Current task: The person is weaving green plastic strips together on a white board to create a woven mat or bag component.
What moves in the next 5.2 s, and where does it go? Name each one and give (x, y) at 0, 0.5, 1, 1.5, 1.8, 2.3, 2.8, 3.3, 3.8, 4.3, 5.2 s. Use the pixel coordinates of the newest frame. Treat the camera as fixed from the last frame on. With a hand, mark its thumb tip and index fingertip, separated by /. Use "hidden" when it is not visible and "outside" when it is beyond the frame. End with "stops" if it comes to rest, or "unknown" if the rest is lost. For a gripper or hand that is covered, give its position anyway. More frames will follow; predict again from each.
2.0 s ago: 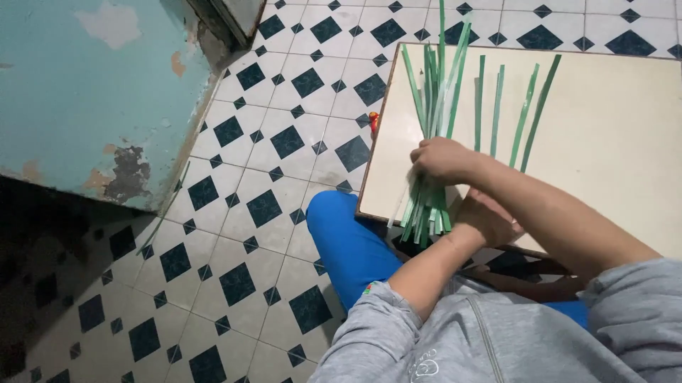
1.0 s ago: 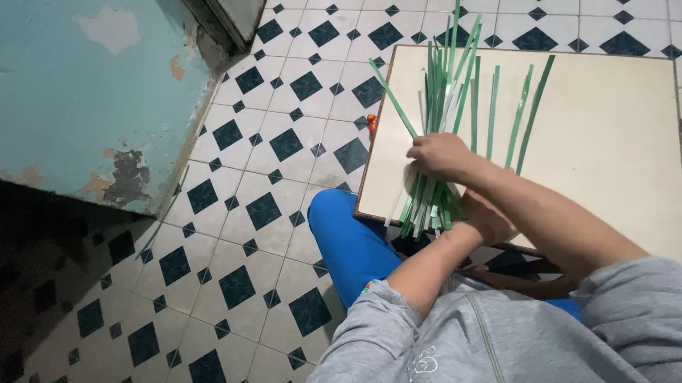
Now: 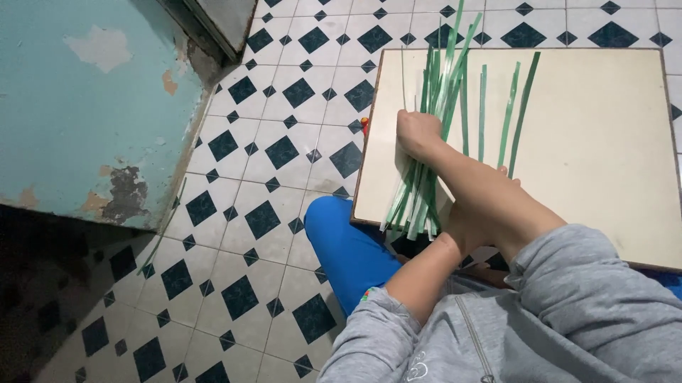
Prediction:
green plastic strip: hidden hidden hidden hidden (449, 153) (451, 161) (579, 154) (527, 154) stops
right hand: (403, 126)/(407, 128) (449, 136)/(453, 126) (434, 158)/(445, 142) (449, 155)/(463, 135) (445, 158)/(455, 149) (450, 166)/(464, 142) (575, 156)/(587, 140) (534, 160)/(544, 141) (523, 185)/(526, 164) (515, 182)/(520, 153) (513, 176)/(512, 149)

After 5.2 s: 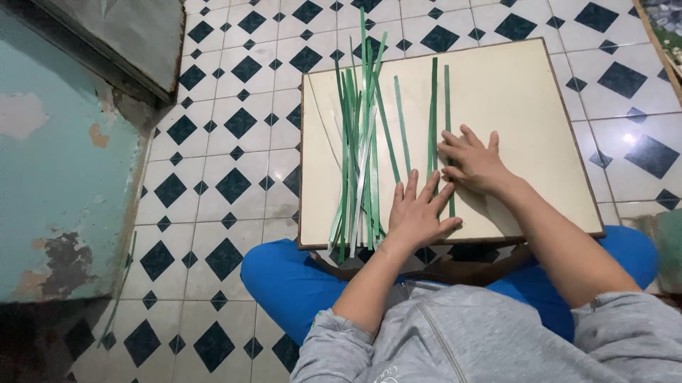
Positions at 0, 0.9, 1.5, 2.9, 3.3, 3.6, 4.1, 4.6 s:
light green plastic strip: (430, 144) (430, 143) (421, 145) (429, 144) (429, 144) (429, 144) (418, 136) (422, 110)
dark green plastic strip: (434, 138) (442, 138) (439, 137) (439, 137) (439, 137) (438, 142) (438, 127) (444, 123)
green plastic strip: (449, 143) (450, 139) (450, 139) (450, 140) (450, 137) (453, 125) stops
right hand: (441, 169)/(436, 144) (430, 161)/(425, 141) (422, 164)/(417, 145) (443, 166)/(439, 143) (442, 166)/(441, 142) (436, 163)/(428, 140) (425, 161)/(424, 136) (407, 160)/(398, 137)

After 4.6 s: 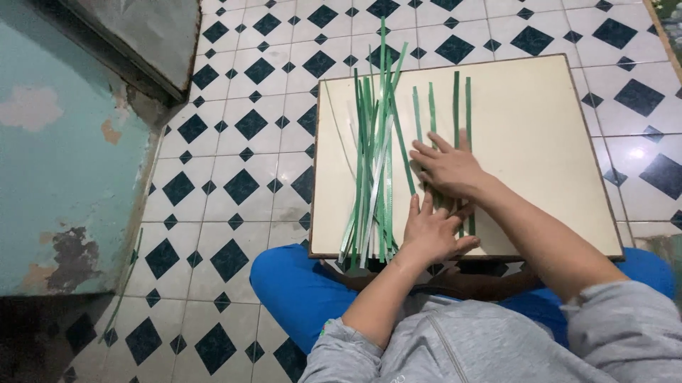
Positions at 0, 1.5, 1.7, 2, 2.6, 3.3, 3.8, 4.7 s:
right hand: (420, 174)/(411, 151) (408, 181)/(402, 150) (418, 175)/(416, 146) (411, 186)/(405, 160) (408, 185)/(405, 161) (422, 169)/(417, 150) (482, 183)/(467, 171) (416, 190)/(401, 161)

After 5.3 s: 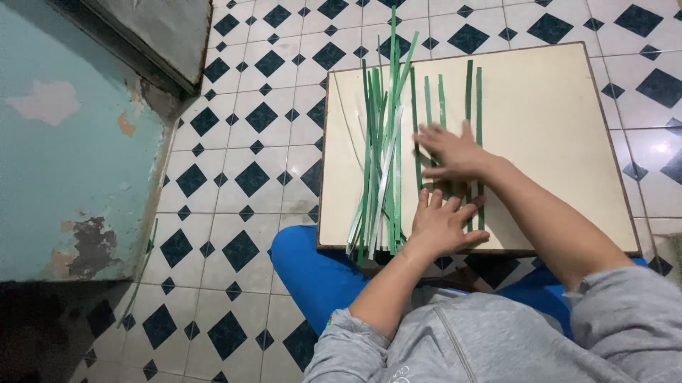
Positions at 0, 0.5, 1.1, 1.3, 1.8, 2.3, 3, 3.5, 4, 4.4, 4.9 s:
long green plastic strip: (353, 146) (353, 146) (353, 146) (353, 146) (353, 146) (353, 146) (335, 171) (333, 168) (336, 156) (338, 139) (415, 80)
left hand: (493, 233)/(481, 203) (495, 236)/(478, 209) (489, 238)/(482, 201) (482, 233)/(478, 196) (479, 237)/(484, 198) (474, 240)/(485, 199) (475, 246)/(487, 202) (470, 241)/(484, 200) (452, 248)/(478, 217) (475, 249)/(478, 212) (490, 241)/(482, 204)
right hand: (420, 175)/(414, 140) (435, 166)/(431, 142) (391, 172)/(404, 164) (392, 176)/(403, 161) (405, 162)/(408, 148) (349, 192)/(372, 146) (341, 183)/(349, 143) (336, 171)/(332, 152) (339, 163)/(333, 157) (338, 145)/(336, 142) (418, 86)/(413, 70)

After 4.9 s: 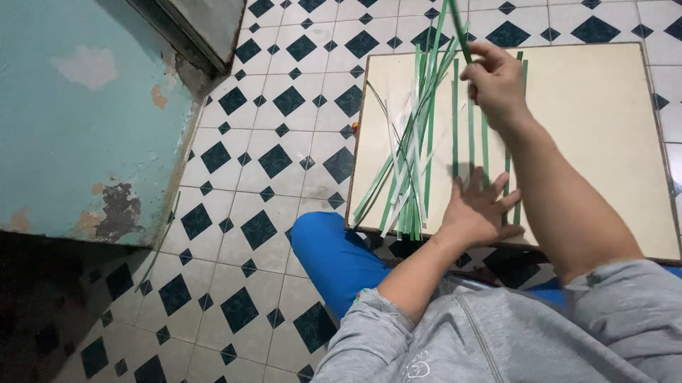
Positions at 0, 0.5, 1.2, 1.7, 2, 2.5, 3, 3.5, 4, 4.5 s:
long green plastic strip: (468, 59) (603, 120) (511, 138) (484, 130) (427, 132) (405, 136) stops
long green plastic strip: (407, 133) (407, 133) (407, 133) (407, 133) (407, 133) (407, 133) (404, 129) (402, 138) (396, 156) (397, 155)
left hand: (524, 231)/(517, 194) (529, 231)/(526, 190) (532, 230)/(522, 194) (538, 233)/(522, 195) (527, 229)/(511, 191) (510, 233)/(518, 194) (504, 226)/(516, 191) (501, 231)/(518, 189) (522, 219)/(517, 187) (523, 220)/(518, 187)
right hand: (469, 66)/(465, 50) (608, 125)/(600, 113) (523, 145)/(513, 128) (484, 131)/(488, 105) (432, 137)/(436, 119) (373, 177)/(366, 175) (359, 198)/(359, 199) (365, 227)/(371, 227) (351, 274)/(350, 269) (362, 246)/(364, 245)

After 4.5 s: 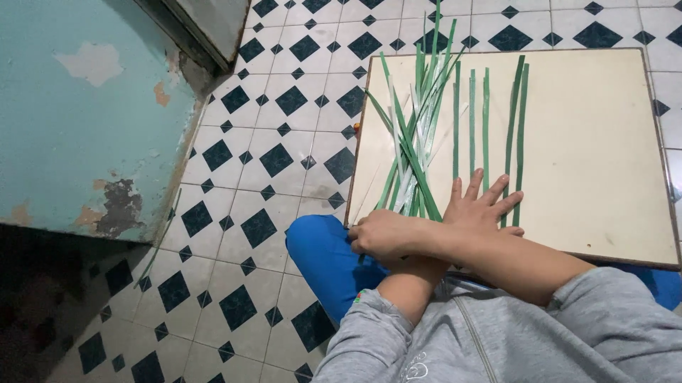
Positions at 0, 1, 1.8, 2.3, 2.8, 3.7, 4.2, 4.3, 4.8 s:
long green plastic strip: hidden (424, 165) (588, 150) (613, 142) (618, 104) (586, 129) (577, 177) (583, 177) (636, 205)
left hand: (524, 227)/(519, 194) (505, 237)/(503, 201) (528, 234)/(525, 194) (540, 246)/(538, 207) (554, 247)/(550, 209) (557, 246)/(553, 207) stops
right hand: (363, 249)/(365, 248) (417, 169)/(426, 173) (589, 153)/(584, 149) (612, 147)/(609, 139) (622, 104)/(615, 91) (588, 134)/(578, 119) (582, 183)/(576, 172) (586, 181)/(581, 170) (648, 209)/(635, 195)

